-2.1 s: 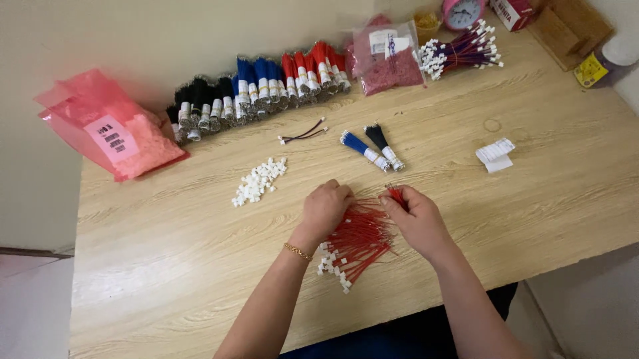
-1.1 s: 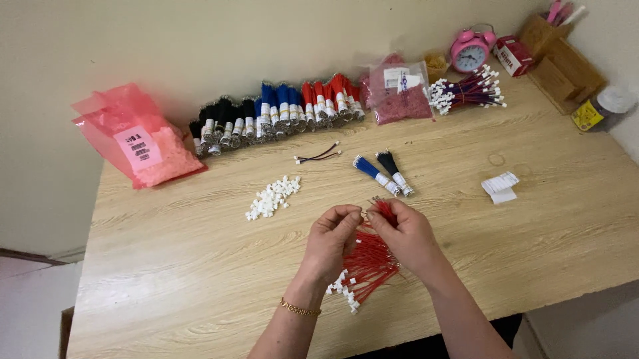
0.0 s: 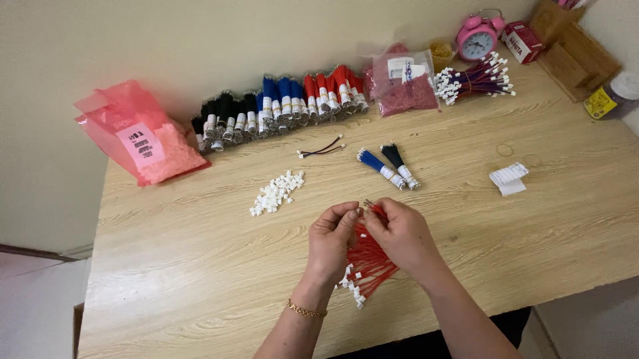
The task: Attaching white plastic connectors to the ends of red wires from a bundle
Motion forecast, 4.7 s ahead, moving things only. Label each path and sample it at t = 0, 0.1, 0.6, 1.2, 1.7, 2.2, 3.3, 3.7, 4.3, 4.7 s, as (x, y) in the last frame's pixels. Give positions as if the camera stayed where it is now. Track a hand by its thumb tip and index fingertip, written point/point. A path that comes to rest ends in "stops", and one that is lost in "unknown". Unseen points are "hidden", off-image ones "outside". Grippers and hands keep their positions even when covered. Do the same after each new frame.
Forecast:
small bunch of red wires: (377, 211) (377, 213) (374, 205) (370, 209) (380, 208) (379, 209) (367, 216) (362, 216) (390, 193) (373, 209)
left hand: (355, 213)/(356, 206) (353, 215)/(355, 208) (348, 209)/(349, 202) (363, 206)/(364, 202) (349, 212)/(352, 206) (334, 207)/(343, 202) (340, 210)/(348, 205) (340, 210)/(347, 205) (328, 208)/(325, 197) (294, 199)/(291, 198)
right hand: (364, 214)/(371, 220) (364, 213)/(370, 221) (360, 205)/(357, 223) (362, 209)/(360, 220) (366, 211)/(366, 216) (362, 215)/(362, 217) (358, 216)/(365, 217) (355, 218)/(361, 215) (384, 196)/(380, 195) (362, 212)/(361, 212)

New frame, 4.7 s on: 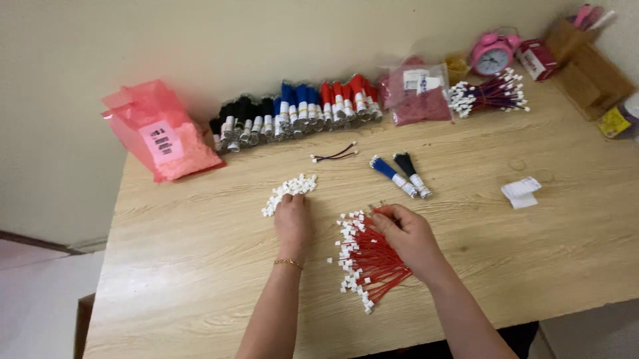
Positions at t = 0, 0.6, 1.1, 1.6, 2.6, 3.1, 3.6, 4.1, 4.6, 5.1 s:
small bunch of red wires: (385, 212) (385, 213) (384, 213) (386, 214) (391, 215) (388, 215) (381, 217) (412, 195) (400, 207) (396, 212)
left hand: (305, 201)/(302, 200) (366, 215)/(365, 209) (366, 215)/(368, 214) (365, 216)/(370, 216) (359, 215)/(362, 205) (360, 215)/(364, 207) (364, 218)/(368, 210) (314, 203)/(309, 190) (320, 189)/(317, 175) (329, 199)/(328, 197)
right hand: (374, 214)/(373, 215) (374, 216)/(370, 219) (374, 214)/(370, 226) (373, 220)/(371, 222) (378, 217)/(377, 225) (374, 216)/(378, 224) (374, 217)/(377, 224) (406, 198)/(403, 201) (395, 211)/(395, 213) (383, 216)/(381, 216)

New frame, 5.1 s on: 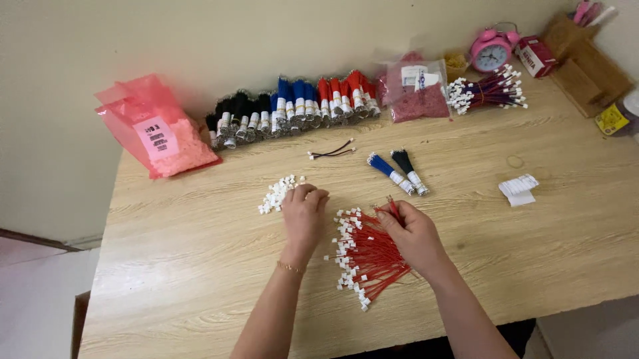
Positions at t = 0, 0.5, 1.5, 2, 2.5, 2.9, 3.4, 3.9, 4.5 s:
small bunch of red wires: (393, 210) (389, 213) (390, 209) (389, 213) (388, 216) (384, 219) (381, 220) (379, 218) (405, 195)
left hand: (326, 198)/(326, 196) (369, 214)/(370, 213) (360, 216)/(364, 213) (357, 216)/(360, 205) (358, 220)/(363, 207) (357, 220)/(363, 210) (357, 220)/(362, 213) (362, 218)/(368, 212) (328, 203)/(325, 192)
right hand: (381, 215)/(379, 215) (374, 220)/(372, 220) (377, 212)/(376, 217) (373, 218)/(373, 221) (374, 221)/(377, 224) (375, 224)/(382, 226) (370, 223)/(375, 225) (371, 218)/(377, 221) (402, 198)/(397, 198)

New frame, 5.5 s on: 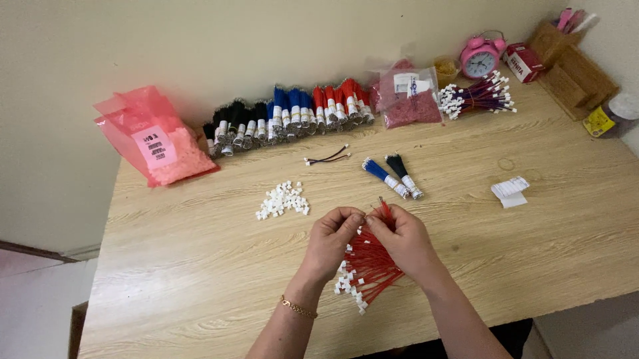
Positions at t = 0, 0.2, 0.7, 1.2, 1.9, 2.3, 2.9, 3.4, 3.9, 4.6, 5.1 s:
small bunch of red wires: (385, 212) (387, 212) (386, 210) (381, 218) (377, 218) (377, 218) (370, 221) (394, 200) (387, 213) (384, 215) (379, 217)
left hand: (361, 217)/(364, 217) (350, 212)/(356, 212) (358, 215)/(364, 218) (344, 208)/(355, 208) (344, 213)/(354, 211) (344, 213)/(352, 210) (352, 216)/(356, 212) (329, 213)/(321, 206) (310, 212)/(309, 211) (357, 217)/(362, 216) (348, 215)/(361, 213)
right hand: (371, 219)/(370, 221) (370, 222)/(371, 223) (374, 213)/(371, 220) (367, 223)/(368, 224) (363, 222)/(367, 223) (363, 221)/(366, 223) (359, 224)/(365, 225) (390, 205)/(389, 203) (373, 220)/(372, 221) (368, 224)/(369, 223) (364, 224)/(368, 223)

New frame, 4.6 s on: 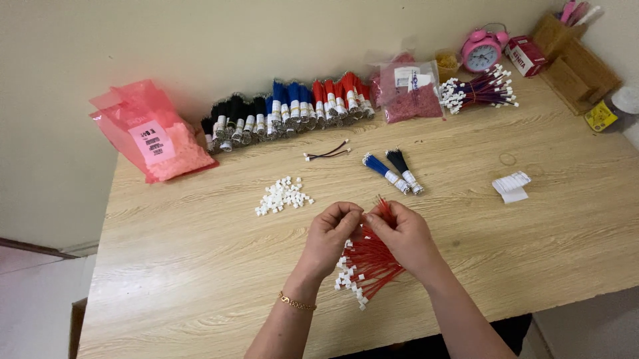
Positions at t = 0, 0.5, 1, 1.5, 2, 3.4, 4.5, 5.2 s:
small bunch of red wires: (384, 210) (379, 213) (372, 216) (382, 204) (384, 208) (378, 211) (370, 216) (391, 198)
left hand: (357, 213)/(362, 212) (349, 211)/(361, 208) (354, 213)/(361, 211) (354, 212)/(353, 208) (312, 206)/(310, 202) (350, 214)/(356, 202) (350, 213)/(351, 213) (341, 203)/(341, 197)
right hand: (369, 220)/(369, 218) (365, 220)/(369, 219) (364, 220)/(368, 219) (375, 204)/(372, 212) (376, 211)/(374, 214) (368, 221)/(369, 222) (361, 219)/(366, 222) (388, 202)/(379, 205)

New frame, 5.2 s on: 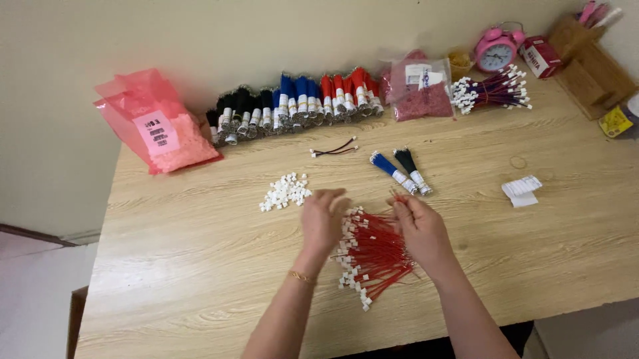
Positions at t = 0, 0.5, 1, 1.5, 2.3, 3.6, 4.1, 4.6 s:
small bunch of red wires: (400, 199) (387, 206) (395, 211) (392, 212) (381, 215) (383, 218) (380, 206) (402, 199)
left hand: (348, 203)/(347, 196) (323, 196)/(323, 194) (363, 211)/(370, 206) (359, 207)/(366, 206) (363, 210)/(364, 209) (364, 213)/(370, 208) (360, 210)/(361, 205) (309, 199)/(306, 194)
right hand: (397, 203)/(388, 206) (384, 214)/(382, 213) (379, 220)/(380, 217) (376, 219)/(377, 221) (374, 221)/(378, 222) (374, 222)/(380, 222) (380, 211)/(377, 211) (399, 203)/(396, 192)

